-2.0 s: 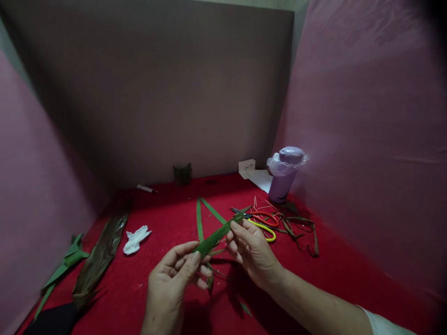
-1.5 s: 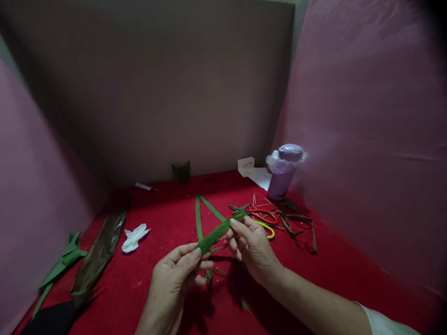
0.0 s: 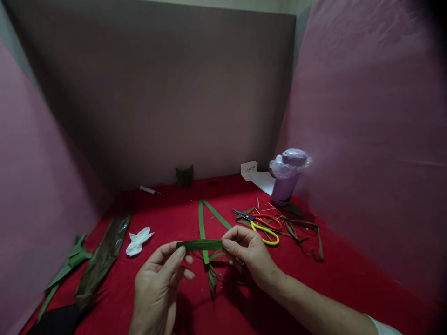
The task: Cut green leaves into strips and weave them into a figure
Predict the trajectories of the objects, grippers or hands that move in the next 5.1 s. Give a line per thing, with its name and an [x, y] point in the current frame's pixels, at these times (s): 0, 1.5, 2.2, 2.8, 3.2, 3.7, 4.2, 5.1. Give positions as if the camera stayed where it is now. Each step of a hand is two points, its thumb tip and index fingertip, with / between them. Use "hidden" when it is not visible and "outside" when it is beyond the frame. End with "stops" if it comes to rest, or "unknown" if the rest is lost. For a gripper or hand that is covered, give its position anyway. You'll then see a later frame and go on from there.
green leaf strip: [203, 246] [231, 294] [215, 281] [213, 265] [214, 276] [216, 278] [218, 283] [226, 293]
scissors with yellow and red handles: [257, 223] [257, 223] [257, 223] [257, 223] [257, 223] [257, 223] [257, 223] [262, 206]
left hand: [189, 249]/[183, 245] [212, 263]/[211, 251] [213, 278]/[212, 274] [209, 264]/[209, 258] [206, 258]/[207, 260] [208, 259]/[208, 259] [207, 257]/[207, 255] [209, 258]/[211, 261]
right hand: [222, 240]/[226, 244] [218, 274]/[214, 287] [229, 290]/[222, 309] [216, 274]/[215, 291] [211, 276]/[215, 291] [212, 271]/[215, 286] [215, 262]/[213, 272] [258, 214]/[252, 200]

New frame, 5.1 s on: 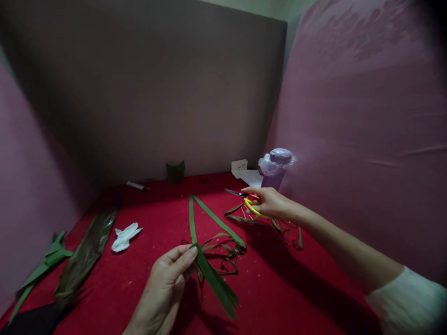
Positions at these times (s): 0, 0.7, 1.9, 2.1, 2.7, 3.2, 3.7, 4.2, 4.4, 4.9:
green leaf strip: [214, 280] [216, 282] [214, 279] [214, 277] [216, 281] [219, 284] [216, 274] [213, 276] [207, 271] [202, 269]
scissors with yellow and red handles: [250, 201] [239, 279] [236, 279] [236, 279] [238, 281] [246, 246] [247, 217] [252, 219] stops
right hand: [246, 209]/[241, 196] [228, 324]/[231, 276] [224, 316]/[221, 278] [222, 298]/[222, 275] [225, 297]/[223, 273] [237, 253]/[235, 234] [246, 224]/[244, 224] [209, 257]/[209, 266] [210, 247]/[210, 265] [200, 259]/[198, 265]

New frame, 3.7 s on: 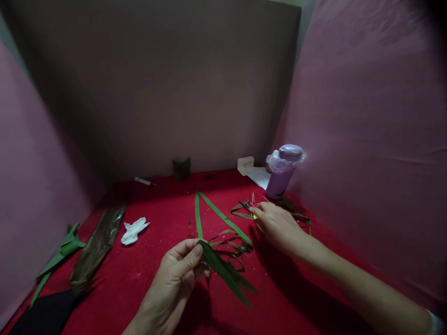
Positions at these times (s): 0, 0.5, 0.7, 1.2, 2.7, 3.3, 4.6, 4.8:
green leaf strip: [223, 270] [221, 272] [214, 267] [209, 265] [220, 247] [220, 242] [219, 248] [218, 251]
left hand: [206, 247]/[206, 249] [206, 244]/[207, 247] [204, 242]/[206, 244] [201, 238]/[202, 244] [209, 245]/[209, 235] [210, 250]/[211, 237] [209, 248]/[210, 253] [209, 249]/[212, 254]
right hand: [253, 221]/[250, 221] [217, 254]/[216, 262] [217, 243]/[217, 261] [207, 255]/[205, 261] [211, 255]/[217, 257] [220, 253]/[224, 245] [225, 245]/[223, 252] [225, 251]/[229, 254]

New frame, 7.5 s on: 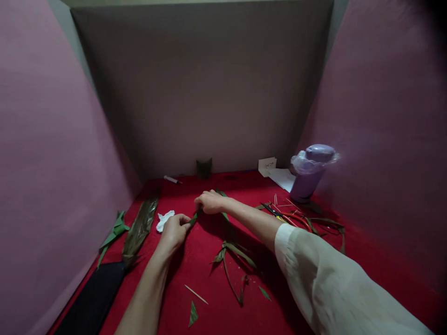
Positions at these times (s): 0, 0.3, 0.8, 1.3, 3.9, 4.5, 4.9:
green leaf strip: hidden [191, 220] [207, 207] [191, 227] stops
green leaf strip: [225, 213] [229, 211] [236, 208] hidden [223, 214] [221, 215] [222, 217]

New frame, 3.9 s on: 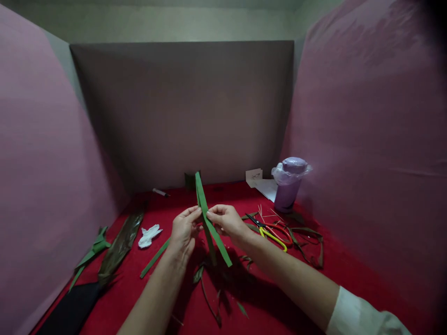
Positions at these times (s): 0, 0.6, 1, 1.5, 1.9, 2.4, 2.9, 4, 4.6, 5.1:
green leaf strip: [207, 226] [205, 225] [207, 227] [214, 235] [217, 237] [218, 238] [219, 237] [233, 214] [228, 232] [230, 233]
green leaf strip: [210, 227] [210, 228] [210, 231] [213, 236] [215, 238] [216, 238] [217, 238] [229, 214] [227, 232] [226, 233]
left hand: [199, 205]/[200, 203] [200, 215]/[202, 212] [203, 216]/[204, 213] [215, 221]/[213, 221] [219, 225]/[215, 223] [219, 224]/[217, 223] [221, 225]/[218, 223] [228, 229]/[231, 239] [219, 230]/[233, 218] [224, 237]/[238, 232]
right hand: [205, 213]/[210, 218] [207, 223]/[211, 223] [207, 223]/[213, 224] [212, 208]/[216, 214] [214, 207]/[220, 214] [214, 205]/[220, 213] [215, 205]/[221, 212] [235, 186]/[240, 193] [226, 194]/[232, 199] [224, 197]/[230, 201]

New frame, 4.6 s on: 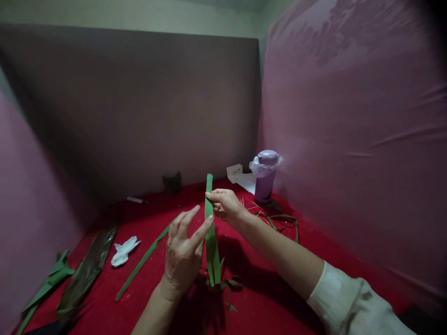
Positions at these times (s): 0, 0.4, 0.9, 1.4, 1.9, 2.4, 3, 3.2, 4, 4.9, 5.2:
green leaf strip: [210, 233] [211, 233] [211, 230] [205, 218] [195, 213] [189, 223] [188, 226] [188, 226] [198, 231] [199, 235] [198, 235]
green leaf strip: [212, 233] [212, 233] [213, 230] [205, 218] [195, 213] [189, 223] [188, 226] [188, 226] [198, 231] [199, 235] [198, 235]
left hand: [201, 233]/[212, 218] [206, 239]/[219, 231] [206, 240]/[218, 237] [208, 239]/[217, 236] [200, 228]/[199, 224] [194, 225]/[192, 225] [194, 225]/[188, 227] [194, 225]/[189, 226] [202, 230]/[198, 234] stops
right hand: [205, 194]/[212, 198] [203, 198]/[210, 201] [204, 196]/[211, 200] [200, 197]/[209, 202] [192, 212]/[202, 215] [191, 226]/[194, 230] [192, 229]/[192, 233] [192, 231]/[190, 234] [195, 212]/[198, 215] [195, 213]/[198, 219] [197, 212]/[200, 221]

